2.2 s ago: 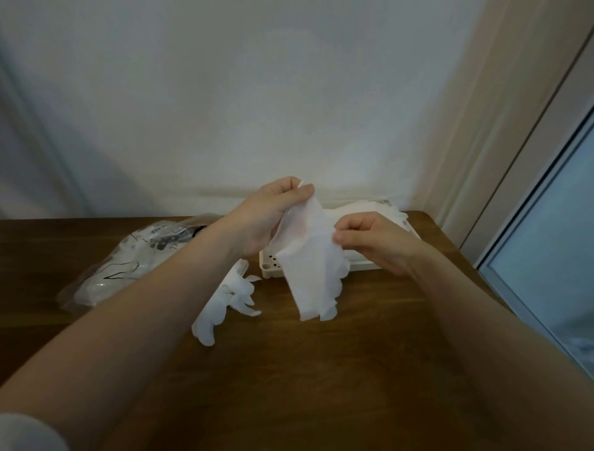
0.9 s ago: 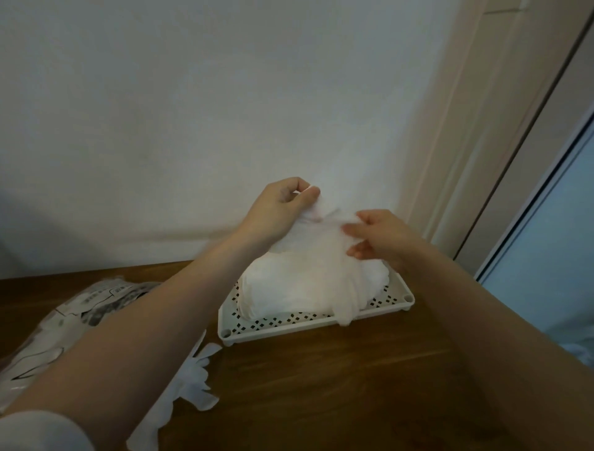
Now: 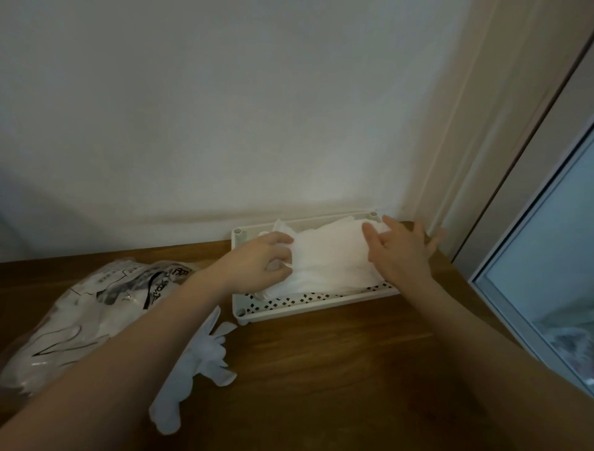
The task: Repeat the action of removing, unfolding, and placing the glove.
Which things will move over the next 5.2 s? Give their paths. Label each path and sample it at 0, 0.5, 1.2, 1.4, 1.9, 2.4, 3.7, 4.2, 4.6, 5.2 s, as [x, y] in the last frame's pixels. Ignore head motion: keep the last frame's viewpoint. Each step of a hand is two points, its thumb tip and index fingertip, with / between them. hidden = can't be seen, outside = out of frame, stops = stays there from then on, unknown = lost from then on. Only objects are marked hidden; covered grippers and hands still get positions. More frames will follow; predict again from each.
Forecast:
white disposable glove: hidden hidden hidden [188, 350] [199, 308] [180, 309] [215, 310] [279, 351] [300, 343] [361, 250]
left hand: [292, 266]/[290, 269] [287, 280]/[282, 284] [224, 276]/[236, 282] [184, 302]/[195, 312] [180, 316]/[176, 320] [165, 318]/[151, 331] [188, 320]/[182, 299] [265, 326]/[266, 329] [302, 273]/[313, 273] [316, 214]/[313, 237]
right hand: [366, 225]/[366, 255] [324, 268]/[335, 237] [239, 294]/[243, 296] [195, 344]/[202, 327] [224, 270]/[208, 277] [213, 264]/[207, 275] [247, 265]/[232, 275] [300, 311]/[287, 313] [344, 289]/[331, 266] [384, 254]/[376, 253]

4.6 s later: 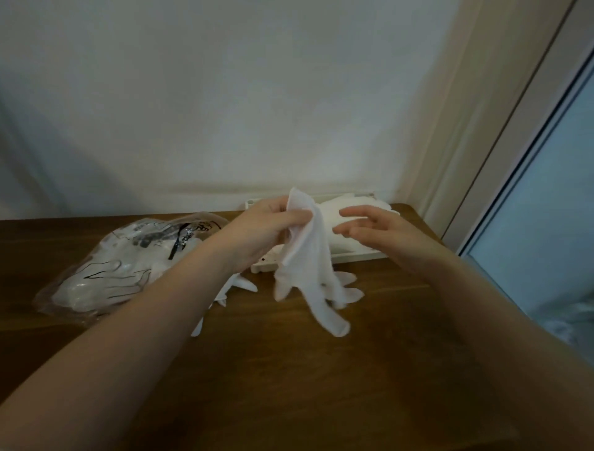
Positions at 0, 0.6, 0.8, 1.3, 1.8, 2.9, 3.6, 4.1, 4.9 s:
white disposable glove: [309, 260] [360, 206] [352, 197] [357, 199] [328, 220] [325, 218] [325, 218] [325, 218] hidden
white disposable glove: hidden hidden hidden hidden hidden [224, 256] [259, 251] [293, 268] [333, 198]
left hand: [312, 213]/[321, 214] [324, 176]/[319, 197] [310, 182]/[303, 198] [298, 200]/[292, 207] [276, 214]/[274, 211] [229, 268]/[220, 248] [233, 229]/[245, 253] [262, 218]/[278, 242] [305, 168]/[312, 181]
right hand: [345, 230]/[335, 216] [379, 217]/[372, 215] [378, 193]/[377, 197] [314, 211]/[307, 203] [334, 225]/[347, 207] [228, 231]/[225, 236] [280, 209]/[252, 241] [293, 240]/[281, 246] [360, 191]/[351, 192]

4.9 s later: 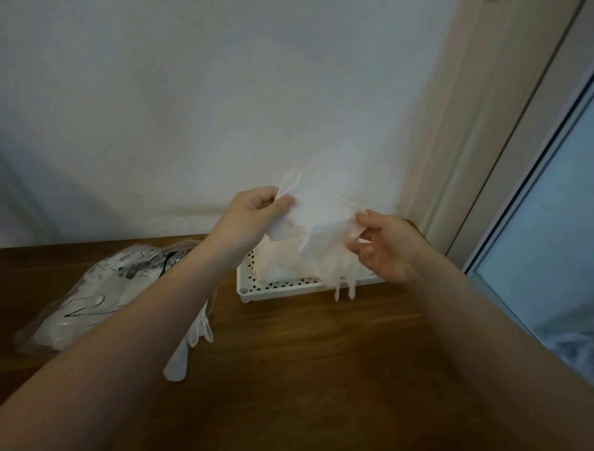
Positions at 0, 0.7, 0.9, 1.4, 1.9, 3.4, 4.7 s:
white disposable glove: [323, 225] [325, 233] [326, 239] [318, 245] [338, 239] stops
white disposable glove: hidden hidden hidden hidden hidden [211, 275] [259, 247]
clear printed plastic bag of gloves: [111, 293] [111, 293] [111, 293] [111, 293] [111, 293] [108, 310] [106, 309]
left hand: [291, 196]/[298, 210] [291, 231]/[291, 233] [278, 248]/[285, 249] [290, 269]/[280, 269] [254, 245]/[264, 240] [172, 276]/[190, 262] [188, 295]/[186, 257]
right hand: [352, 216]/[343, 217] [347, 239]/[343, 244] [373, 212]/[367, 234] [326, 245]/[334, 225] [259, 257]/[252, 258] [233, 238]/[219, 241] [290, 217]/[267, 214]

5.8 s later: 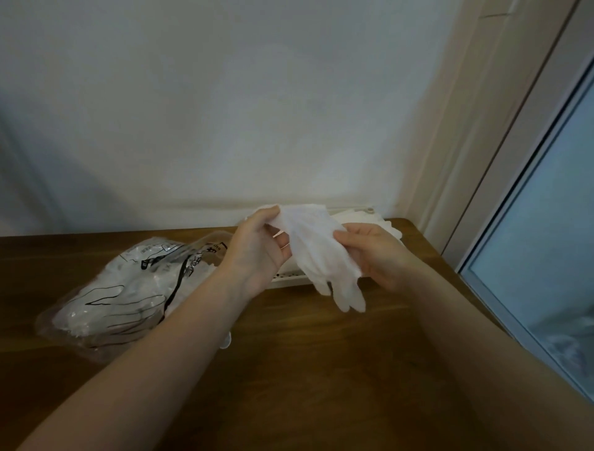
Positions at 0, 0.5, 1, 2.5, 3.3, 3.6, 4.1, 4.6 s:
white disposable glove: [317, 246] [345, 236] [350, 209] [326, 234] stops
white disposable glove: [210, 323] [210, 323] [210, 323] [210, 323] [210, 323] [211, 305] [257, 290] [271, 290]
left hand: [283, 210]/[294, 208] [318, 209]/[318, 214] [303, 209]/[308, 195] [298, 247]/[278, 255] [225, 251]/[230, 252] [213, 281]/[227, 287] [246, 288]/[252, 264] [215, 262]/[210, 270]
right hand: [331, 231]/[318, 238] [347, 236]/[341, 237] [381, 200]/[375, 206] [324, 246]/[324, 225] [219, 318]/[206, 291] [224, 286]/[227, 297] [254, 245]/[251, 264] [293, 264]/[289, 261]

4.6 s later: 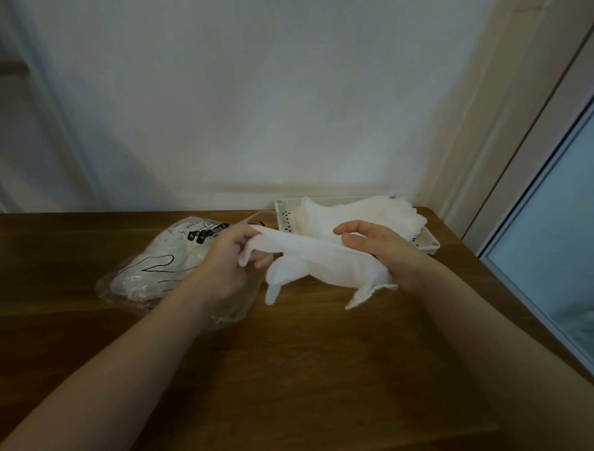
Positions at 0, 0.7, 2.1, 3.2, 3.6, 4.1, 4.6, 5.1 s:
white disposable glove: [317, 260] [353, 242] [369, 214] [353, 226] [372, 218] stops
white disposable glove: hidden hidden hidden hidden hidden [242, 250] [245, 262] [278, 240]
clear printed plastic bag of gloves: [176, 265] [176, 265] [176, 265] [176, 265] [176, 265] [174, 266] [185, 273] [190, 270]
left hand: [264, 234]/[264, 239] [348, 229]/[358, 211] [342, 192]/[353, 190] [306, 218]/[311, 211] [317, 202]/[320, 204] [239, 262]/[233, 229] [222, 245]/[245, 242] [277, 253]/[252, 237]
right hand: [336, 238]/[331, 235] [372, 238]/[343, 218] [402, 201]/[396, 210] [368, 234]/[372, 208] [318, 224]/[320, 226] [252, 264]/[244, 241] [256, 248]/[254, 255] [307, 218]/[295, 221]

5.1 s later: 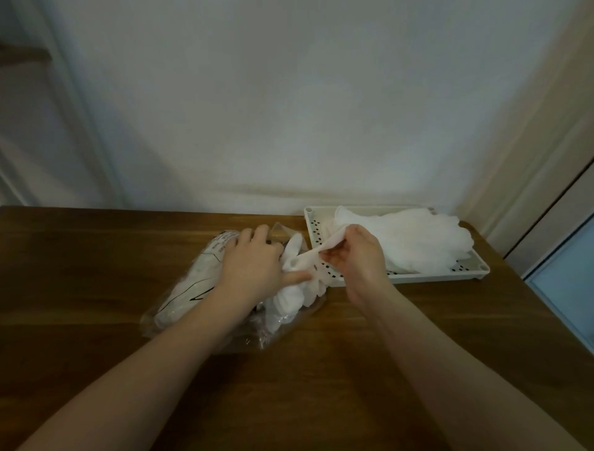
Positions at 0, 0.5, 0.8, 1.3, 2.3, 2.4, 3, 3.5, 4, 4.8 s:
white disposable glove: [311, 258] [327, 263] [328, 276] [326, 270] [440, 263] [443, 261] [410, 264] [424, 239] [442, 206] [429, 206]
clear printed plastic bag of gloves: [213, 284] [216, 286] [216, 285] [209, 285] [228, 278] stops
left hand: [309, 271]/[279, 248] [294, 257]/[317, 221] [310, 261]/[295, 269] [277, 263]/[291, 246] [406, 255]/[411, 216] [413, 258]/[421, 239] [430, 229]/[435, 247] [412, 210]/[419, 191] [407, 172]/[405, 175] [418, 145]/[420, 155]
right hand: [344, 234]/[332, 237] [336, 225]/[338, 237] [318, 260]/[331, 260] [334, 253]/[331, 264] [488, 264]/[432, 257] [489, 254]/[445, 253] [426, 233]/[418, 215] [443, 235]/[444, 242] [467, 194]/[478, 200] [442, 214]/[437, 211]

